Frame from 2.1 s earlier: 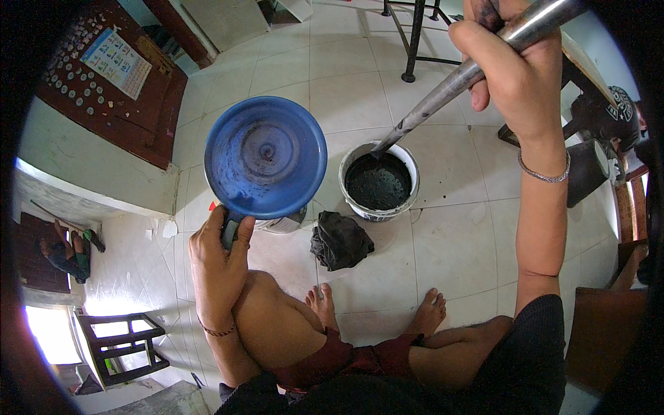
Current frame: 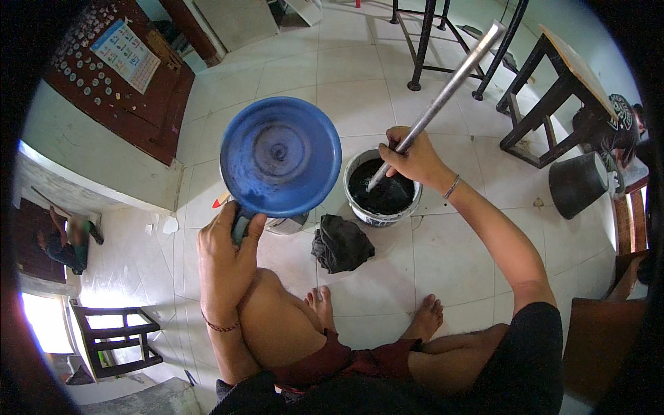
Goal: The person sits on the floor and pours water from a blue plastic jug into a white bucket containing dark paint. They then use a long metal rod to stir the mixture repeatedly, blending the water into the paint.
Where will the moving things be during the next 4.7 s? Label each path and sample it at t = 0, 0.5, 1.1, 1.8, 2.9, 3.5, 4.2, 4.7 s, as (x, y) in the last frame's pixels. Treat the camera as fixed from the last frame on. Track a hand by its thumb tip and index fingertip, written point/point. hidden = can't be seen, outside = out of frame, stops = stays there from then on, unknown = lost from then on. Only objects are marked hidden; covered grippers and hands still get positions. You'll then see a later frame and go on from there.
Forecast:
long metal rod: (434, 109) (436, 111) (421, 132) (414, 102) (443, 135) (394, 106) (454, 121) (446, 131)
right hand: (384, 152)/(395, 157) (379, 156)/(390, 158) (381, 152)/(392, 153) (378, 158)/(389, 163) (387, 145)/(398, 151) (385, 159)/(394, 161) (392, 138)/(403, 147) (389, 147)/(401, 152)

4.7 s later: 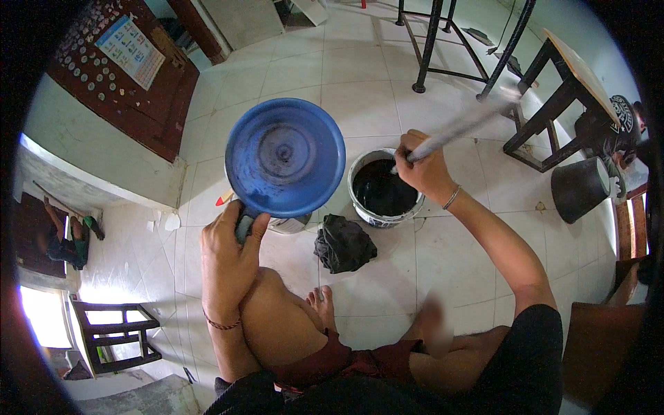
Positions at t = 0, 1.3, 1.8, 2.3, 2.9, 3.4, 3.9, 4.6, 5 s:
long metal rod: (451, 134) (445, 135) (400, 116) (396, 103) (448, 116) (453, 121) (457, 123) (418, 103) (409, 103)

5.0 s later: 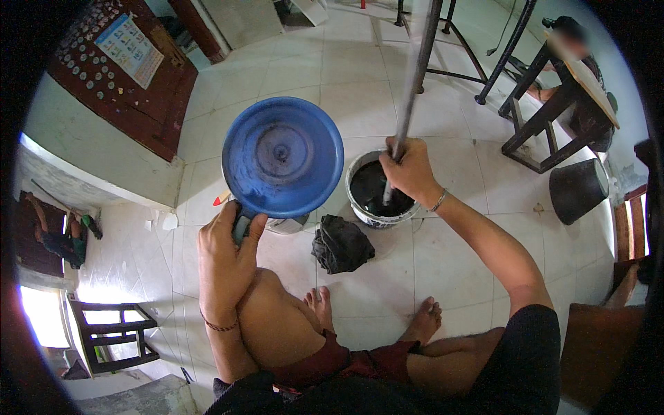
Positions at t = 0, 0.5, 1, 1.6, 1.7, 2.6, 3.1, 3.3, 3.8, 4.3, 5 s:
long metal rod: (408, 104) (435, 111) (454, 90) (471, 83) (474, 82) (481, 80) (481, 78) (479, 78) (478, 79) (478, 78) (471, 81)
right hand: (384, 155)/(394, 162) (388, 155)/(395, 160) (402, 127)/(417, 140) (435, 80)/(453, 100) (439, 76)/(458, 97) (444, 64)/(464, 90) (443, 61)/(465, 89) (441, 63)/(464, 90) (438, 63)/(462, 91) (438, 63)/(461, 87) (432, 66)/(455, 89)

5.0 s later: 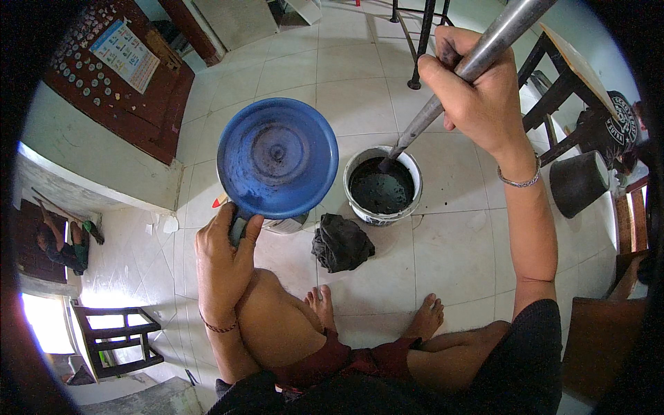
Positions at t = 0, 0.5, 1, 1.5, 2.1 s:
long metal rod: (464, 74) (459, 76) (459, 77) (457, 76) (478, 112)
right hand: (423, 59)/(448, 82) (418, 63)/(440, 85) (419, 64)/(441, 86) (416, 64)/(438, 86) (434, 131)/(438, 137)

